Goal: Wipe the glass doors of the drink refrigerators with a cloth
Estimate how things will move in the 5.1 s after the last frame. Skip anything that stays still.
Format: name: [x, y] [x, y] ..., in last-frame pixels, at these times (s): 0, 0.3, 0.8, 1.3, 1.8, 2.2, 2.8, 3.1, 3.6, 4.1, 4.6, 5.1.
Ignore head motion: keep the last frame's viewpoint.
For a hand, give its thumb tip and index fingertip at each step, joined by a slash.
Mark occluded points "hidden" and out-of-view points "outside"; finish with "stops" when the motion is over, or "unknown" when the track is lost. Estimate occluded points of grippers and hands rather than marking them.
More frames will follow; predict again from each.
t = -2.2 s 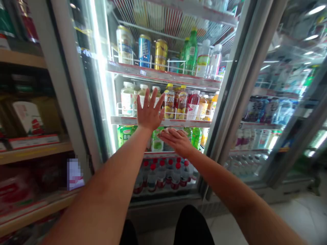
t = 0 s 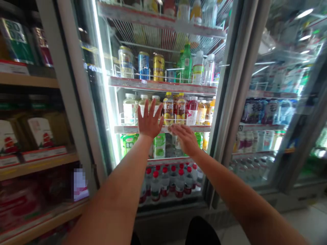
small patterned cleaning cloth: [175, 129] [165, 144] [165, 146] [171, 138] [175, 128] [171, 126] [166, 145] [175, 128] [170, 137] [164, 144] [165, 142] [171, 129]
right hand: [177, 137]/[168, 129] [170, 147]/[160, 141] [168, 153]/[159, 147] [173, 146]/[165, 141] [175, 137]/[168, 129] [171, 136]/[163, 129] [169, 147]/[161, 142] [176, 136]/[169, 128] [173, 141]/[165, 135] [166, 146]/[157, 142] [168, 146]/[159, 141] [174, 135]/[164, 130]

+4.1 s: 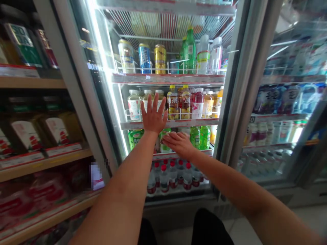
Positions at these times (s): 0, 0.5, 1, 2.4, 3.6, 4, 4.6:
small patterned cleaning cloth: [169, 138] [171, 136] [176, 123] [188, 95] [198, 75] [191, 76] [167, 90]
right hand: [172, 141]/[162, 136] [173, 141]/[164, 136] [179, 130]/[169, 124] [191, 105]/[182, 94] [196, 86]/[188, 74] [190, 87]/[182, 74] [176, 91]/[163, 83]

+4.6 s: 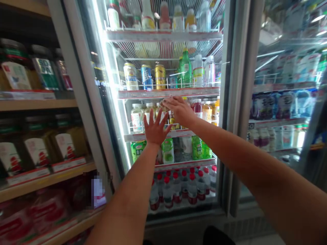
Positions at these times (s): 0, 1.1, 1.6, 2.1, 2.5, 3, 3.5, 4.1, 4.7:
small patterned cleaning cloth: [168, 103] [179, 86] [170, 93] [174, 108] [177, 113] [190, 102] [189, 106] [176, 113] [184, 93]
left hand: [172, 125]/[168, 113] [171, 125]/[169, 114] [171, 125]/[169, 114] [171, 125]/[168, 115] [172, 125]/[165, 112] [172, 125]/[165, 111] [172, 125]/[168, 114] [171, 125]/[172, 117] [170, 126]/[173, 118]
right hand: [176, 104]/[164, 97] [179, 94]/[170, 81] [173, 100]/[162, 92] [181, 111]/[170, 104] [183, 115]/[170, 109] [192, 110]/[180, 102] [192, 113]/[182, 107] [181, 114]/[168, 110] [184, 101]/[175, 94]

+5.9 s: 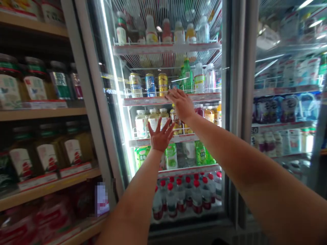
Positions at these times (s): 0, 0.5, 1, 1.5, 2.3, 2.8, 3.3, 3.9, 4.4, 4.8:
small patterned cleaning cloth: [172, 95] [183, 102] [183, 113] [181, 141] [180, 127] [180, 131] [177, 135] [174, 129] [184, 149] [185, 138]
left hand: [172, 131]/[176, 124] [174, 130]/[175, 123] [175, 130]/[171, 120] [170, 129]/[169, 118] [176, 135]/[173, 121] [172, 134]/[176, 127] [174, 137]/[178, 133] [175, 134]/[180, 129] [183, 156]/[192, 152] [183, 143]/[192, 139]
right hand: [172, 105]/[162, 100] [183, 109]/[172, 102] [187, 119]/[176, 114] [186, 141]/[175, 139] [184, 131]/[177, 120] [187, 120]/[188, 108] [191, 123]/[189, 112] stops

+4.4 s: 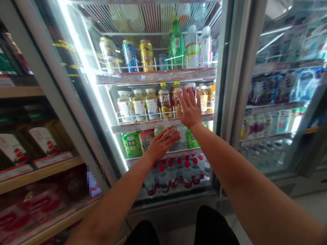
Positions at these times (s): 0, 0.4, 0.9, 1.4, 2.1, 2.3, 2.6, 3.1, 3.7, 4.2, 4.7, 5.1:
small patterned cleaning cloth: [172, 134] [172, 123] [163, 123] [167, 124] [171, 130] [153, 104] [164, 114] [152, 103] [173, 133] [172, 132] [175, 137] [174, 132]
left hand: [170, 141]/[180, 137] [170, 128]/[179, 124] [162, 130]/[171, 123] [166, 131]/[177, 127] [166, 130]/[175, 128] [159, 119]/[167, 113] [166, 126]/[174, 123] [160, 119]/[168, 113] [171, 134]/[179, 134] [169, 135]/[179, 135] [171, 134]/[177, 131] [171, 134]/[178, 136]

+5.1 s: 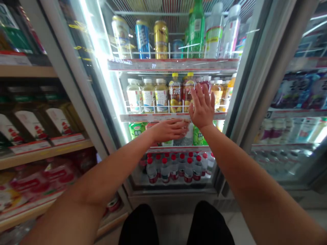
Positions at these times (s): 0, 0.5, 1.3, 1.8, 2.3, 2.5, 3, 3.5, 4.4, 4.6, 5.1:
small patterned cleaning cloth: [182, 127] [175, 102] [180, 123] [177, 116] [163, 92] [181, 126] [179, 121] [180, 127] [183, 132] [169, 98] [173, 100]
left hand: [179, 129]/[185, 132] [175, 113]/[186, 110] [175, 127]/[186, 129] [175, 125]/[186, 125] [167, 107]/[176, 101] [178, 127]/[185, 127] [177, 124]/[186, 123] [179, 132]/[185, 133] [180, 127]/[178, 121] [173, 109]/[178, 100] [177, 112]/[182, 107]

